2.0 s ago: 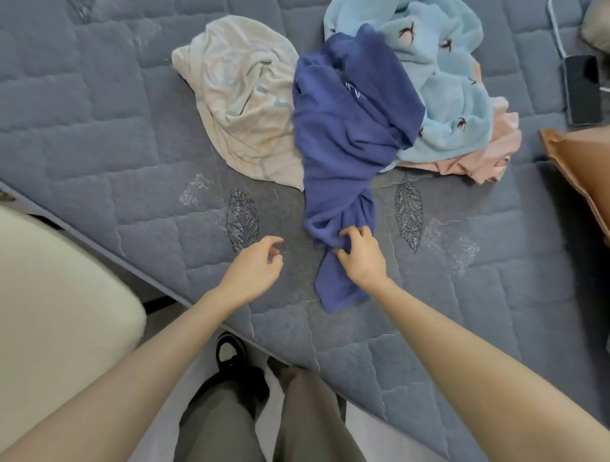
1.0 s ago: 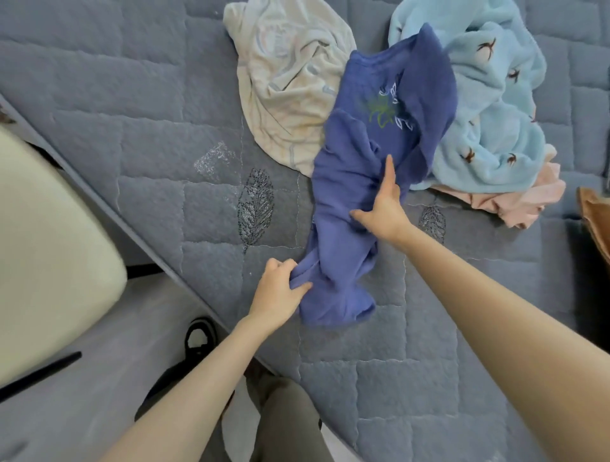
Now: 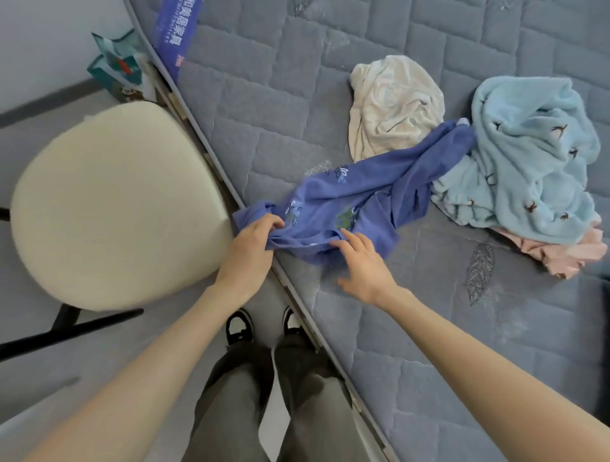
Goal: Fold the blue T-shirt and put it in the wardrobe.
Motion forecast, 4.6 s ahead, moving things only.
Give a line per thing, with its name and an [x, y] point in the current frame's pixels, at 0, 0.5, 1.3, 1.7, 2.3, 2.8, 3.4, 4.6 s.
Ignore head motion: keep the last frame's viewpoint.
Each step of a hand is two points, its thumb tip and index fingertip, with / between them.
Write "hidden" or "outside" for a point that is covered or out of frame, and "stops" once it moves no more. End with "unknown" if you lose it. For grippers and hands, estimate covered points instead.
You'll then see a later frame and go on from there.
blue T-shirt: [357, 200] [345, 206] outside outside [304, 91] [313, 164] [307, 172] [303, 180]
left hand: [264, 244]/[278, 224] [219, 237]/[229, 219] outside unknown
right hand: [340, 277]/[335, 238] [367, 248]/[368, 241] outside unknown

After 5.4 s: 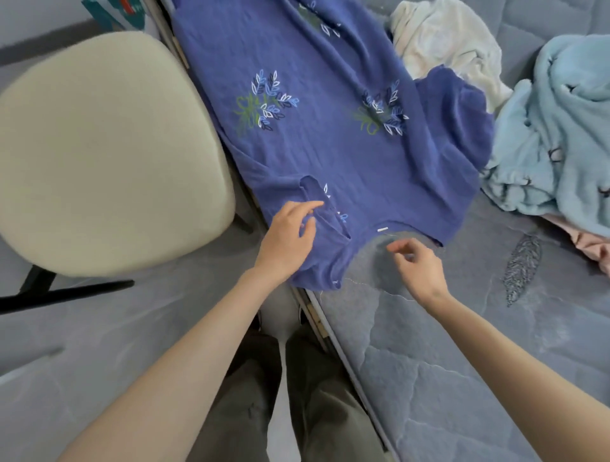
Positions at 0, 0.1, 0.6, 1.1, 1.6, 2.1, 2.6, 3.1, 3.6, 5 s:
blue T-shirt: [329, 133] [332, 130] [329, 136] [348, 115] [352, 117] [388, 97] [336, 92] [328, 110] [332, 138] [324, 114]
left hand: [312, 218]/[321, 200] [286, 220]/[294, 200] [289, 198]/[288, 170] [403, 137]/[406, 120] [441, 93]/[438, 68] [474, 53]/[494, 42] [361, 122]/[381, 125] [364, 236]/[350, 193] [329, 262]/[331, 226] [300, 144]/[310, 123]
right hand: [399, 255]/[388, 250] [375, 249]/[369, 247] [350, 235]/[353, 233] [479, 190]/[481, 179] [476, 132]/[487, 128] [541, 104]/[563, 96] [442, 179]/[444, 173] [438, 183]/[446, 198] [436, 195]/[442, 198] [390, 81]/[386, 82]

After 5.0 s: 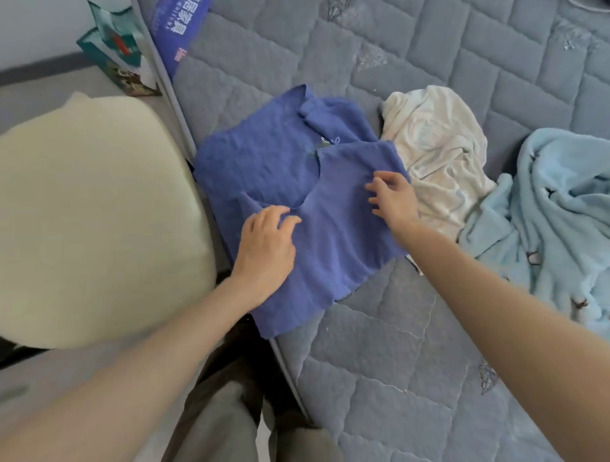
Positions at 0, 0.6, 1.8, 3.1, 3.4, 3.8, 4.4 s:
blue T-shirt: [310, 205] [314, 207] [333, 283] [338, 284] [337, 286] [350, 73] [321, 231]
left hand: [283, 238]/[295, 214] [289, 314]/[282, 256] [251, 291]/[256, 295] [354, 257]/[326, 247] [349, 237]/[341, 242] [311, 1]/outside [307, 286]/[299, 278]
right hand: [376, 178]/[373, 177] [393, 234]/[401, 231] [400, 214]/[394, 219] [383, 285]/[381, 295] [413, 265]/[402, 265] [470, 43]/[452, 42] [378, 289]/[379, 287]

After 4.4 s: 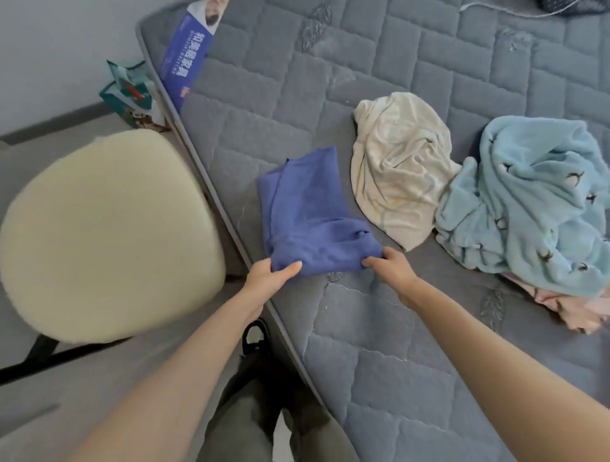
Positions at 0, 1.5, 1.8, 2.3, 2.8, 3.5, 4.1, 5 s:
blue T-shirt: [310, 217] [307, 215] [309, 217] [307, 216] [292, 230] outside hidden hidden
left hand: [301, 263]/[295, 259] [278, 197]/[268, 176] [295, 211]/[288, 189] [280, 210]/[257, 200] [248, 230]/[235, 212] outside unknown
right hand: [364, 264]/[367, 263] [325, 197]/[334, 169] [318, 204]/[324, 181] [327, 192]/[334, 183] [322, 209]/[323, 206] outside unknown

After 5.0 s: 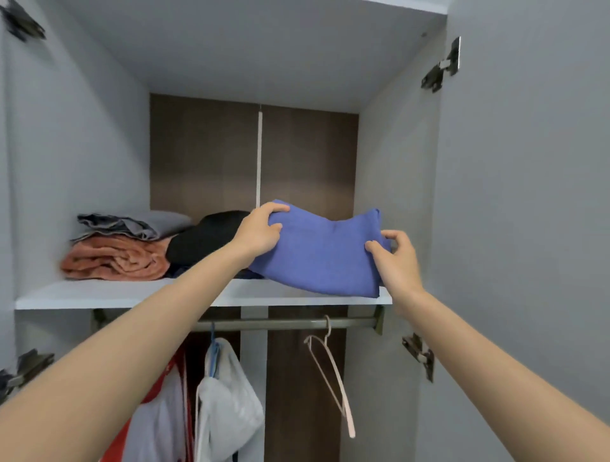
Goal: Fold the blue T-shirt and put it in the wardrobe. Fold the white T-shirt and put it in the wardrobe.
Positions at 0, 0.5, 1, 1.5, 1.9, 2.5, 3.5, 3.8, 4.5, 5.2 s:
blue T-shirt: [322, 252] [300, 225] [300, 238] [302, 245] [305, 240] [305, 240] hidden hidden hidden hidden
left hand: [276, 220]/[287, 205] [284, 203]/[303, 201] [307, 225]/[310, 221] [305, 238]/[306, 234] [320, 214]/[325, 207] [340, 278]/[345, 260] unknown
right hand: [369, 241]/[374, 234] [318, 230]/[318, 227] [323, 221]/[335, 232] [322, 244]/[322, 251] [345, 233]/[343, 226] [389, 296]/[382, 286] unknown

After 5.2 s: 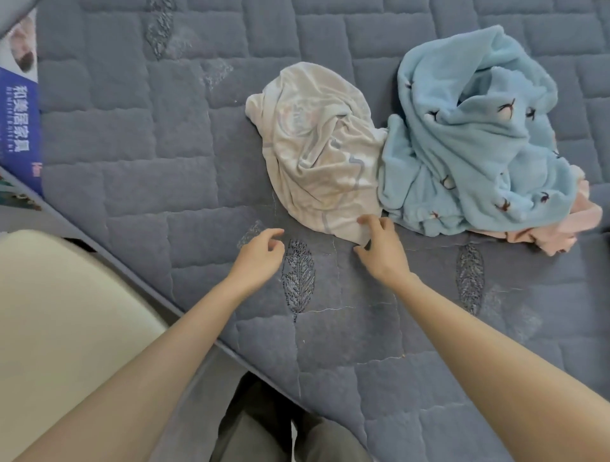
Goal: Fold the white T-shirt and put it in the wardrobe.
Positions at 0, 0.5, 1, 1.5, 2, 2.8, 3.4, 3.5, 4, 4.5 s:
white T-shirt: [322, 152] [318, 201] [306, 217] [289, 249] [301, 251] [300, 273] [307, 278] [302, 277] [268, 262] outside
left hand: [278, 241]/[283, 226] [290, 251]/[283, 247] [257, 258]/[253, 260] [211, 263]/[199, 259] [182, 255]/[192, 241] [247, 261]/[262, 235] [247, 288]/[250, 286] [214, 296]/[231, 276] [98, 215]/[94, 209] unknown
right hand: [360, 245]/[361, 222] [333, 336]/[329, 329] [342, 246]/[345, 246] [330, 282]/[352, 293] [225, 194]/[222, 163] [325, 258]/[311, 246] [348, 269]/[346, 266] [344, 264]/[350, 272] [279, 172]/[296, 183] unknown

